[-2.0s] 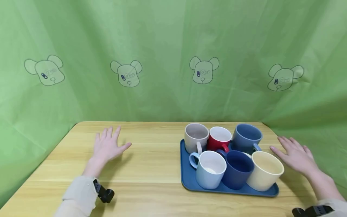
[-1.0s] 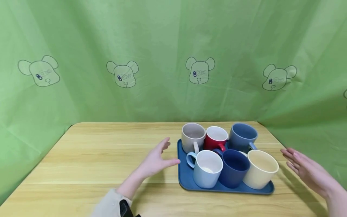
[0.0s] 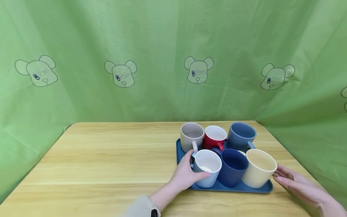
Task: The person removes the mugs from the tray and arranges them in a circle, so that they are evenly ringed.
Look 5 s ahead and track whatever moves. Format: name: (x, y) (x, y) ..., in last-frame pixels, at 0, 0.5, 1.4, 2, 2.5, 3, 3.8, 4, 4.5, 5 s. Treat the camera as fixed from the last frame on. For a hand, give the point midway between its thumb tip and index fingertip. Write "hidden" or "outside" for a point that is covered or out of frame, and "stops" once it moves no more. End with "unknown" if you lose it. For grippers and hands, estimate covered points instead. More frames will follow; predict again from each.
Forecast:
light blue mug with white interior: (207, 168) (207, 167) (208, 168) (208, 168) (208, 167) (180, 163) (126, 141) (123, 136) (122, 131) (126, 133)
left hand: (210, 160) (209, 159) (213, 162) (217, 162) (216, 160) (187, 156) (136, 135) (131, 132) (130, 126) (134, 129)
right hand: (284, 170) (283, 170) (281, 169) (278, 170) (279, 172) (281, 177) stops

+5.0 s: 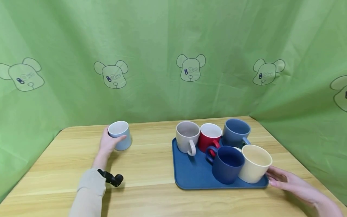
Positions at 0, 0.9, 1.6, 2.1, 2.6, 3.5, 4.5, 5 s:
dark navy mug: (228, 165) (228, 165) (228, 165) (228, 165) (228, 165) (229, 165) (233, 166) (234, 173)
left hand: (128, 131) (122, 132) (166, 137) (206, 155) (227, 160) (236, 158) (241, 161) (242, 166)

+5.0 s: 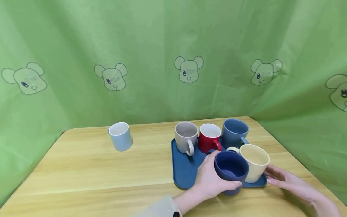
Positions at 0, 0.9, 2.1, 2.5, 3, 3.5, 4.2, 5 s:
dark navy mug: (231, 172) (170, 163) (100, 150) (99, 147) (99, 145) stops
left hand: (239, 165) (180, 158) (109, 143) (108, 140) (108, 139) (108, 139) (114, 144) (170, 139)

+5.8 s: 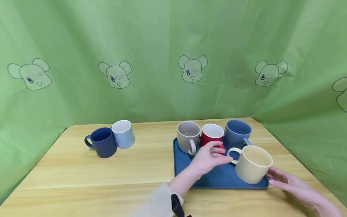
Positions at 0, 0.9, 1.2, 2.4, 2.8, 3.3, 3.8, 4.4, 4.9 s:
cream yellow mug: (254, 165) (254, 165) (255, 165) (255, 165) (254, 166) (255, 166) (256, 166) (254, 166) (242, 175)
left hand: (235, 150) (253, 156) (257, 155) (263, 157) (261, 156) (264, 159) (264, 160) (261, 159) (250, 169)

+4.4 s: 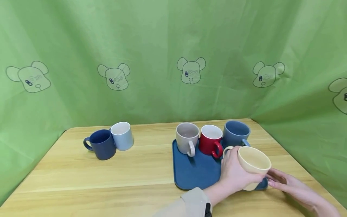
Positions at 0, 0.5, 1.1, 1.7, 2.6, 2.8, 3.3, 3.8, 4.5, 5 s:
cream yellow mug: (253, 167) (241, 175) (200, 175) (157, 154) (149, 142) (148, 142) (148, 141) (148, 140) (143, 142) (141, 142)
left hand: (260, 159) (249, 169) (207, 169) (165, 146) (157, 135) (156, 135) (155, 136) (157, 134) (151, 136) (148, 139)

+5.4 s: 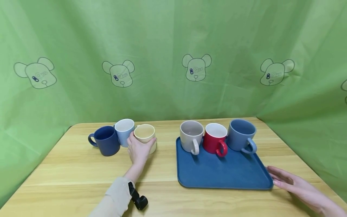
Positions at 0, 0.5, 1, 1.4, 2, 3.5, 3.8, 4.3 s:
left hand: (154, 134) (150, 134) (148, 135) (151, 131) (189, 139) (203, 146) (202, 146) (194, 153)

